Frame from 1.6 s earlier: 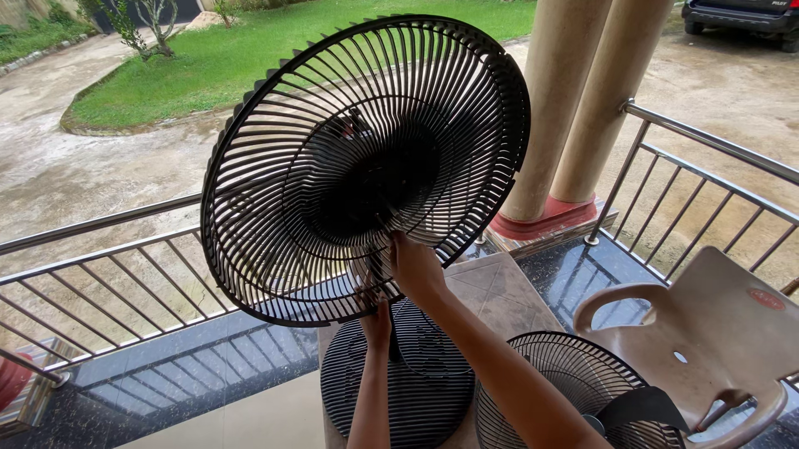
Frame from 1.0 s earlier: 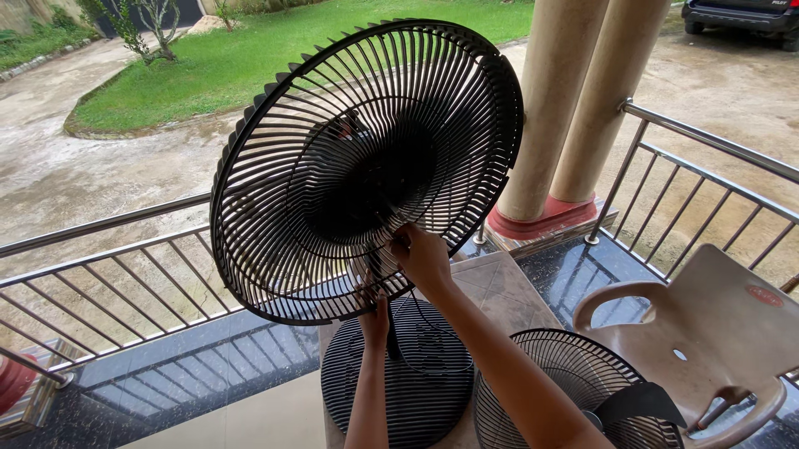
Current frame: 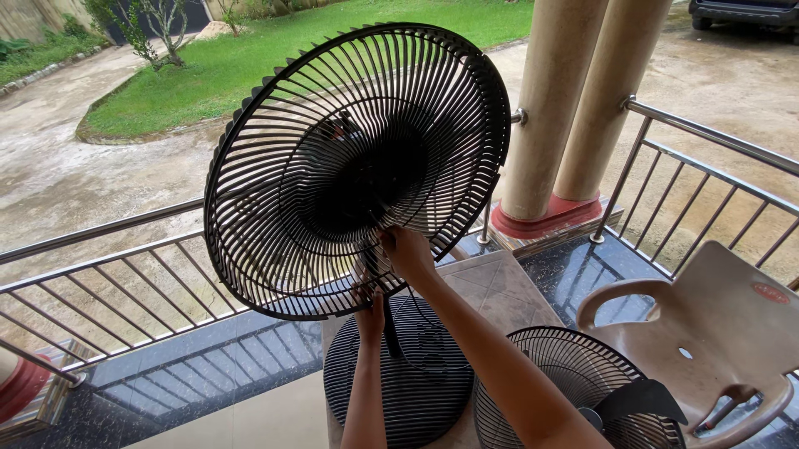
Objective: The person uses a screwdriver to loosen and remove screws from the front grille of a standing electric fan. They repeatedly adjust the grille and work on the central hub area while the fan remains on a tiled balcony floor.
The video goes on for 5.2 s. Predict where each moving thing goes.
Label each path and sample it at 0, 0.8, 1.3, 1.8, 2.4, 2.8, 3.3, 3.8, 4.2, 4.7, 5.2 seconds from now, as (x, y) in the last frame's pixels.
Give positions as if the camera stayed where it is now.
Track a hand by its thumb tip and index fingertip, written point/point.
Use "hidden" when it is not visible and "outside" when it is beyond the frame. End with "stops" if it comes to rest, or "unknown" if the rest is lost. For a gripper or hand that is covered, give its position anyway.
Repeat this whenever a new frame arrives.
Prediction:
black-handled screwdriver: (386, 237) (364, 247) (350, 246) (346, 264) (360, 258) (360, 250) (358, 255) (360, 256) (364, 247) stops
left hand: (379, 281)/(368, 259) (373, 308)/(381, 320) (339, 231)/(347, 233) (333, 236)/(341, 234) (336, 231)/(340, 231) (348, 231)/(356, 229) (348, 229)/(354, 235) (350, 234)/(357, 235) (356, 233)/(367, 231) (358, 225)/(364, 225) (368, 226)/(372, 223)
right hand: (381, 233)/(382, 245) (357, 244)/(355, 240) (344, 242)/(353, 233) (341, 289)/(354, 257) (355, 283)/(368, 260) (370, 260)/(374, 284) (361, 274)/(375, 284) (358, 273)/(366, 275) (378, 251)/(370, 273) (363, 263)/(376, 262) (383, 246)/(376, 257)

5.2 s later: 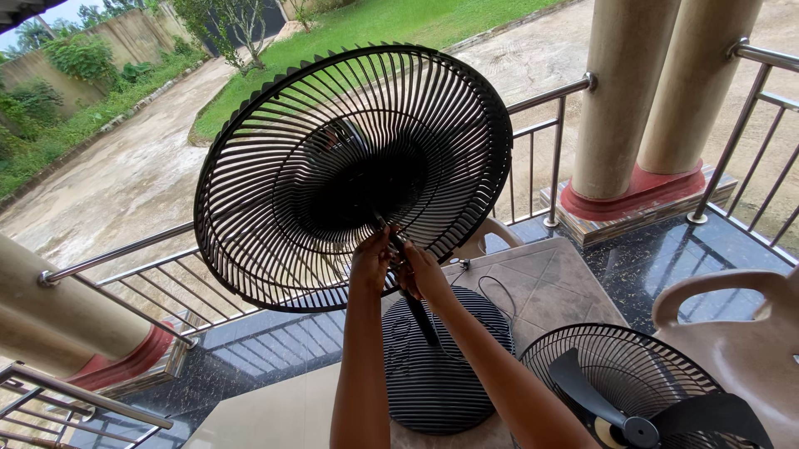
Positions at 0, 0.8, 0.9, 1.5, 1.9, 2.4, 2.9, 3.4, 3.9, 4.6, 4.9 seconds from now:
black-handled screwdriver: (393, 244) (390, 240) (389, 241) (384, 234) (387, 228) (389, 239) (384, 239) (380, 237) (381, 247) (378, 237) (370, 240)
left hand: (390, 223)/(396, 219) (293, 214)/(294, 196) (269, 183)/(268, 160) (269, 91)/(254, 90) (289, 78)/(272, 85) (297, 93)/(282, 97) (301, 100)/(281, 96) (299, 97)/(277, 95) (293, 104)/(275, 105) (297, 119)/(283, 105) (291, 112)/(271, 105)
right hand: (405, 242)/(401, 252) (394, 250)/(406, 244) (391, 252)/(403, 241) (385, 242)/(394, 231) (381, 227)/(391, 224) (377, 230)/(392, 228) (377, 213)/(367, 229) (365, 224)/(379, 222) (376, 219)/(365, 233) (369, 207)/(364, 213) (371, 212)/(366, 215)

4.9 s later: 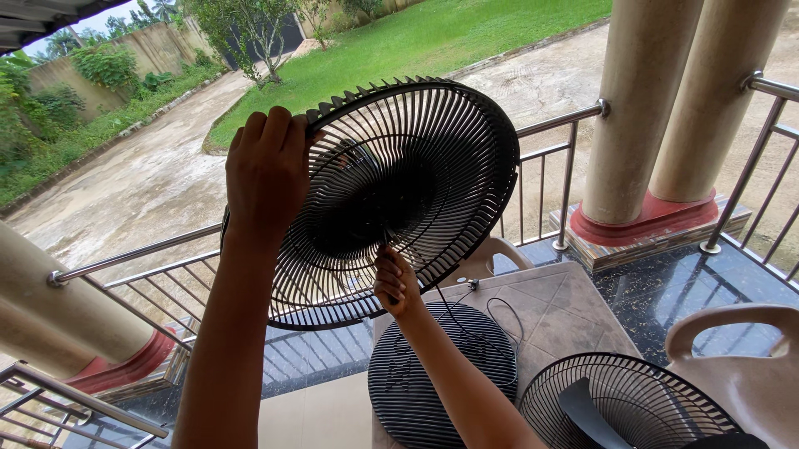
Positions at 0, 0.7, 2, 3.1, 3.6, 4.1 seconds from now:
black-handled screwdriver: (386, 258) (448, 315) (413, 374) (418, 406) (427, 424) (409, 421)
small silver screw: hidden hidden (372, 350) (383, 382) (397, 400) (381, 398)
left hand: (320, 132)/(301, 126) (315, 121)/(297, 115) (358, 355)/(366, 352) (386, 386)/(388, 377) (401, 405)/(403, 395) (384, 403)/(387, 387)
right hand: (388, 231)/(383, 234) (443, 283)/(434, 295) (412, 391)/(401, 362) (432, 422)/(424, 401) (444, 431)/(428, 422) (426, 426)/(410, 419)

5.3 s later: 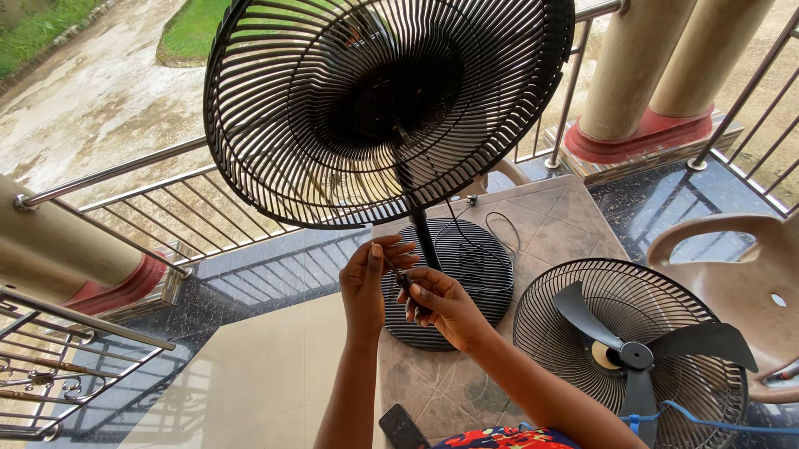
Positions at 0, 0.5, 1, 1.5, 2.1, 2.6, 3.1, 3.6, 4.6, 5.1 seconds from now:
large black fan grille: (387, 87) (387, 87) (387, 87) (387, 87) (385, 66) (396, 64) (391, 70) (398, 75) stops
black-handled screwdriver: (402, 278) (399, 221) (393, 174) (395, 165) (393, 164) (395, 160) (449, 208) (525, 319) (495, 362) (476, 329)
small silver screw: hidden hidden hidden hidden (359, 128) (366, 116) (447, 324) hidden hidden (426, 321)
left hand: (375, 247)/(397, 239) (370, 184)/(394, 174) (358, 137)/(378, 132) (354, 134)/(374, 121) (294, 201)/(236, 221) (262, 194)/(259, 185) (269, 213)/(250, 200) (453, 419)/(443, 403) (465, 365)/(464, 365) (419, 328)/(423, 322)
right hand: (418, 286)/(405, 277) (411, 227)/(399, 217) (396, 187)/(394, 170) (397, 176)/(399, 155) (395, 175)/(397, 151) (393, 172)/(398, 149) (446, 213)/(447, 197) (526, 327)/(526, 316) (497, 370)/(492, 353) (486, 342)/(475, 320)

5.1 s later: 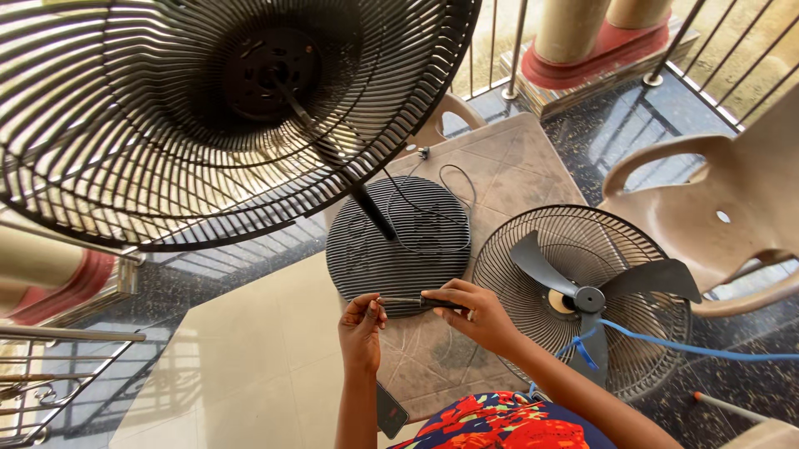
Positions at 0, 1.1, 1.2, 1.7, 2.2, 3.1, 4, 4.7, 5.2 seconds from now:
large black fan grille: (243, 81) (243, 81) (243, 81) (243, 81) (243, 81) (233, 32) (245, 15) (237, 11) (244, 13)
black-handled screwdriver: (427, 302) (369, 255) (361, 247) (348, 237) (343, 237) (332, 192) (306, 125) stops
small silver screw: (376, 301) (321, 247) (312, 234) (296, 216) (291, 216) hidden (255, 87) (242, 80) (242, 76)
left hand: (373, 303)/(377, 296) (323, 245)/(325, 235) (313, 233)/(313, 216) (299, 224)/(307, 203) (298, 219)/(307, 204) (149, 205)/(82, 216) (114, 190)/(109, 183) (100, 182)/(94, 173) (110, 181)/(106, 175)
right hand: (438, 313)/(425, 293) (381, 264)/(371, 250) (374, 256)/(360, 245) (364, 245)/(348, 235) (361, 246)/(343, 238) (347, 200)/(330, 190) (319, 139)/(307, 130) (313, 132)/(304, 121) (312, 135)/(304, 119)

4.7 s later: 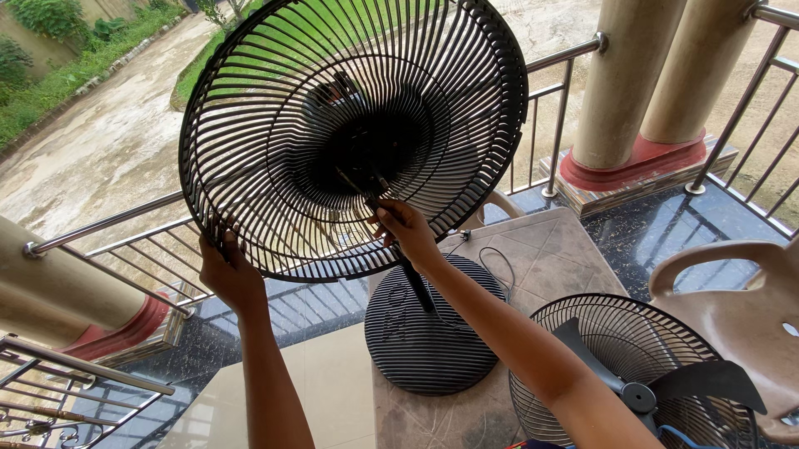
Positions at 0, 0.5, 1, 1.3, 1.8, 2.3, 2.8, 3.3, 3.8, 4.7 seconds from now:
large black fan grille: (353, 130) (357, 131) (361, 129) (359, 132) (353, 137) (349, 140) (344, 143) (346, 142) (346, 142) (398, 119)
black-handled screwdriver: (371, 201) (373, 202) (372, 204) (373, 203) (378, 206) (376, 207) (372, 209) (374, 212) (375, 215) (391, 204)
left hand: (224, 232)/(220, 226) (230, 232)/(227, 228) (235, 231)/(220, 225) (276, 240)/(247, 235) (335, 188)/(340, 169) (323, 183)/(329, 167) (325, 176)/(318, 182) (328, 179)/(319, 180) (333, 181)/(324, 182) (360, 163)/(356, 161)
right hand: (380, 210)/(373, 201) (379, 212)/(373, 200) (371, 213)/(370, 190) (372, 212)/(371, 192) (373, 211)/(373, 197) (373, 210)/(369, 195) (371, 215)/(367, 197) (371, 216)/(368, 201) (371, 217)/(367, 203) (395, 200)/(383, 194)

